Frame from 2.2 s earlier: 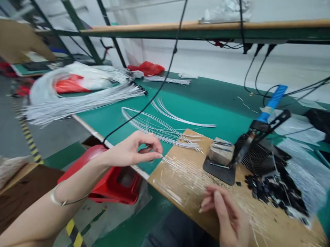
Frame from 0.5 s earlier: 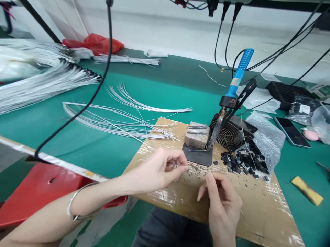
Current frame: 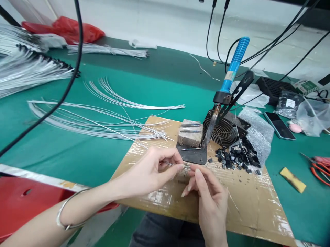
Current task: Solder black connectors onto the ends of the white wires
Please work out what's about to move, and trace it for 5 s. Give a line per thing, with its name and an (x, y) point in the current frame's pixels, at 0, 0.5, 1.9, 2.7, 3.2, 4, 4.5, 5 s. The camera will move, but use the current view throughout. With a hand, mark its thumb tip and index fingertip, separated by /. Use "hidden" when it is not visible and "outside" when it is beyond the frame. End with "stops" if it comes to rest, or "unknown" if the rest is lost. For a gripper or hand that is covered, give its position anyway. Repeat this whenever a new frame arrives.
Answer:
left hand: (184, 166)/(178, 173) (186, 170)/(179, 176) (185, 169)/(179, 177) (184, 169)/(181, 177) (183, 166)/(179, 172) (183, 166)/(182, 175) (182, 168)/(181, 178) (183, 169)/(182, 179)
right hand: (197, 171)/(190, 167) (190, 173)/(187, 171) (193, 172)/(188, 175) (192, 172)/(187, 176) (196, 172)/(190, 170) (190, 173)/(187, 173) (191, 174)/(188, 177) (191, 175)/(187, 178)

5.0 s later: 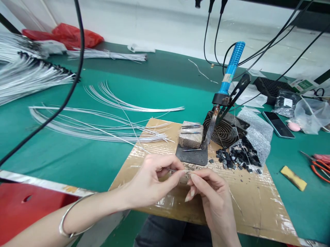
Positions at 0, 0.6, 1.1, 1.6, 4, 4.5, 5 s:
small bunch of thin white wires: (113, 135) (112, 137) (110, 137) (109, 138) (94, 109) (116, 110) (53, 111)
left hand: (184, 170)/(184, 180) (184, 169)/(183, 177) (183, 167)/(181, 175) (184, 168)/(182, 176) (147, 94)/(146, 96) (156, 95)/(155, 93) (130, 129)/(122, 132)

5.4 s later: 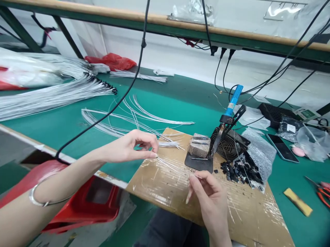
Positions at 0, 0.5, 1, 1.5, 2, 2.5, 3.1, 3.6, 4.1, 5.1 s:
small bunch of thin white wires: (129, 133) (130, 134) (141, 145) (140, 137) (145, 133) (145, 133) (147, 133) (146, 134) (148, 134) (143, 138)
left hand: (157, 155)/(152, 159) (157, 155)/(150, 160) (184, 175)/(184, 180) (193, 172)/(184, 177) (194, 172)/(186, 178) (190, 181)/(183, 185) (195, 172)/(185, 177) (196, 171)/(188, 178) (196, 172)/(189, 180) (195, 167)/(189, 174)
right hand: (191, 175)/(189, 181) (195, 178)/(192, 186) (194, 179)/(190, 189) (210, 174)/(204, 182) (200, 175)/(194, 173) (198, 183)/(193, 185) (202, 175)/(196, 173) (202, 174)/(196, 175) (203, 175)/(198, 176) (207, 172)/(201, 169)

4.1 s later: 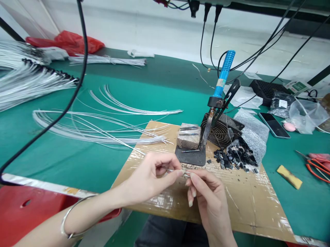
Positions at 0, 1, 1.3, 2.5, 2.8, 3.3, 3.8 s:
small bunch of thin white wires: (111, 137) (105, 142) (105, 142) (105, 142) (105, 142) (97, 138) (92, 132)
left hand: (184, 172)/(178, 181) (183, 166)/(178, 174) (186, 167)/(180, 173) (183, 168)/(181, 178) (183, 167)/(180, 177) (175, 153)/(173, 160) (160, 128)/(160, 130)
right hand: (192, 176)/(187, 176) (196, 172)/(190, 167) (191, 172)/(187, 170) (194, 173)/(189, 174) (192, 174)/(189, 173) (216, 173)/(205, 169) (231, 183)/(221, 178)

